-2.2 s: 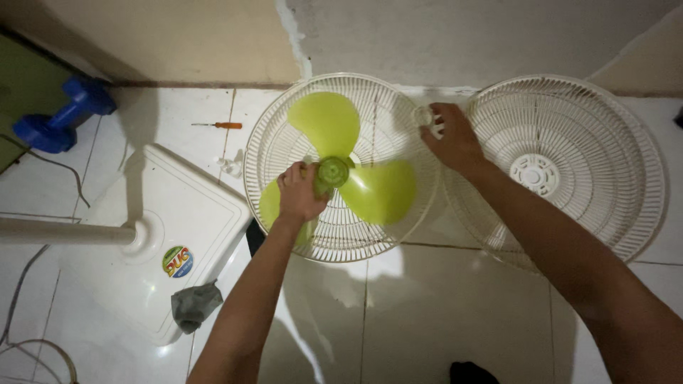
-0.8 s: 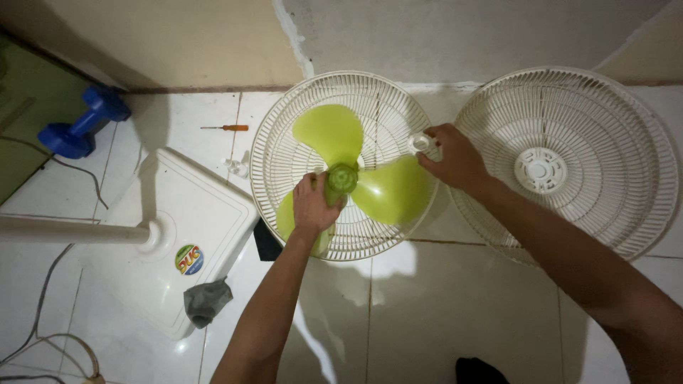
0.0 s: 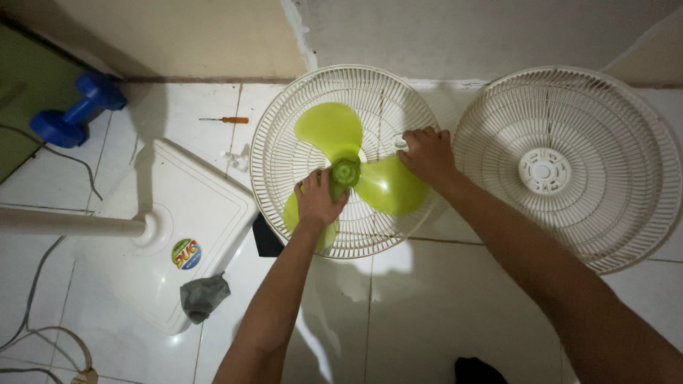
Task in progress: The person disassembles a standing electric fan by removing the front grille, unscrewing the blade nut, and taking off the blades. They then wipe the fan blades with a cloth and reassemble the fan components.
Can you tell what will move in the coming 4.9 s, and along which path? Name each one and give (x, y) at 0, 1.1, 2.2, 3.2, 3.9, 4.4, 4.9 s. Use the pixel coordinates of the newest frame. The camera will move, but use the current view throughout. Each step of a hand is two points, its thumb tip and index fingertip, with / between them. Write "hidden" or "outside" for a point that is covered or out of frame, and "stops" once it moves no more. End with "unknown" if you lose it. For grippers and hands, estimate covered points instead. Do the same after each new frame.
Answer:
white plastic ring nut: (403, 142) (386, 157) stops
gray cloth: (203, 297) (203, 297) (239, 285) (226, 294) (245, 254) (281, 214) (321, 210)
small black cloth: (266, 238) (266, 238) (282, 239) (239, 226) (222, 234) stops
left hand: (345, 196)/(326, 169) (248, 222)/(247, 220) (233, 274)/(226, 248) (212, 302)/(207, 295) (229, 253)/(223, 254) (270, 223)/(263, 220) (309, 210)/(307, 181)
right hand: (400, 154)/(406, 137) (388, 156)/(390, 149) (290, 248)/(290, 245) (243, 229)/(237, 214) (250, 238)/(246, 232) (296, 206)/(296, 199) (328, 199)/(325, 201)

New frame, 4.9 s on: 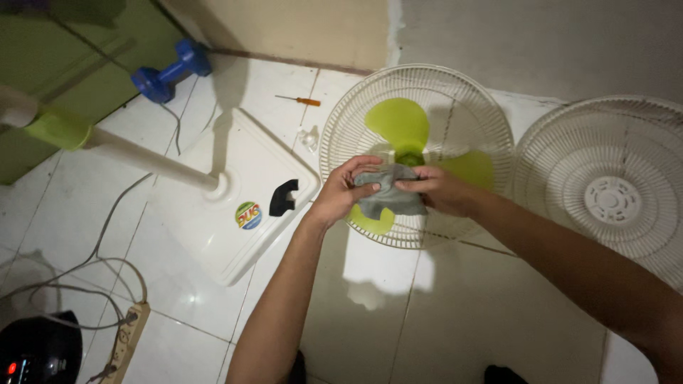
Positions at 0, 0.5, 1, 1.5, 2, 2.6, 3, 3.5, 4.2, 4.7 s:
gray cloth: (388, 192) (406, 199) (389, 192) (396, 167) (392, 159) (393, 151) (421, 163) (425, 313) (368, 281) (369, 278)
small clear spray bottle: (308, 139) (308, 139) (308, 139) (308, 139) (311, 141) (295, 139) (283, 126) (260, 308) (296, 280) (300, 274)
left hand: (380, 188)/(384, 161) (394, 181)/(386, 199) (354, 165)/(360, 175) (327, 164)/(329, 165) (319, 144)/(308, 132) (309, 132)/(301, 129) (299, 117)/(293, 86) (307, 277)/(289, 217) (332, 255)/(329, 214) (331, 247)/(330, 210)
right hand: (398, 183)/(391, 185) (408, 189)/(407, 196) (404, 182)/(398, 192) (416, 135)/(397, 140) (405, 145)/(398, 145) (422, 119)/(404, 123) (470, 94)/(415, 108) (507, 206)/(426, 190) (437, 183)/(373, 181) (442, 184)/(379, 177)

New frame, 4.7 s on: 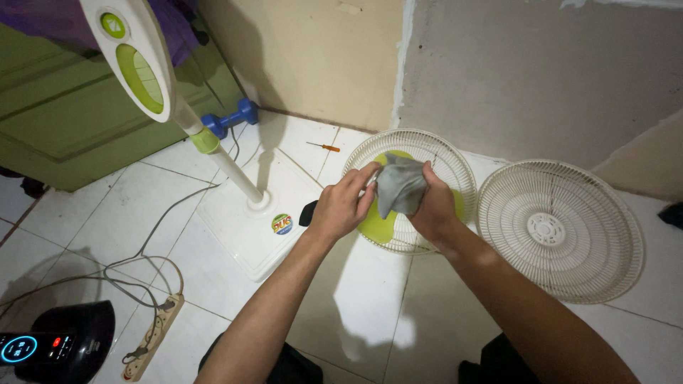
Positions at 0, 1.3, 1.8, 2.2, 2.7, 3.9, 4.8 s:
small clear spray bottle: (368, 183) (348, 182) (347, 183) hidden hidden hidden hidden
left hand: (374, 186)/(378, 164) (356, 178)/(359, 155) (356, 177)/(359, 157) (356, 184)/(362, 159) (359, 182)/(367, 158) (359, 175)/(362, 155) (366, 188)/(377, 165)
right hand: (428, 162)/(396, 160) (424, 161)/(386, 164) (416, 168)/(393, 171) (412, 176)/(399, 183) (417, 165)/(408, 169) (431, 155)/(421, 157) (433, 155)/(419, 154)

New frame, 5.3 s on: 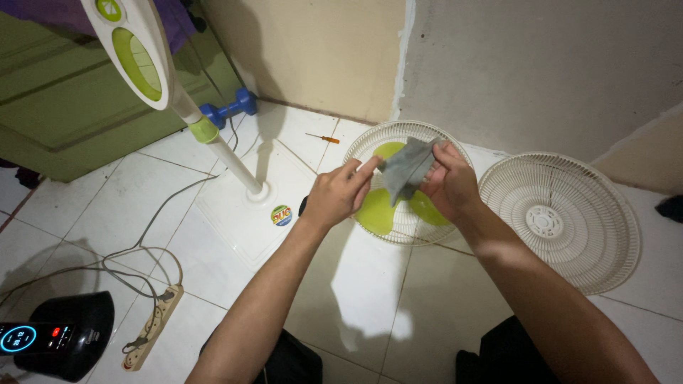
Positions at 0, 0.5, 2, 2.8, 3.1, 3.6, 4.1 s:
gray cloth: (407, 169) (403, 189) (401, 170) (402, 174) (414, 175) (452, 171) (468, 170)
small clear spray bottle: hidden hidden hidden (296, 184) (313, 176) (326, 169) (321, 165)
left hand: (368, 180)/(378, 158) (357, 168)/(361, 146) (365, 175)/(371, 154) (301, 184)/(294, 177) (318, 176)/(312, 170) (329, 172)/(324, 166) (326, 166)/(313, 155)
right hand: (439, 146)/(424, 142) (404, 174)/(401, 177) (429, 156)/(420, 149) (422, 152)/(416, 154) (433, 157)/(426, 159) (473, 158)/(467, 155) (499, 152)/(485, 150)

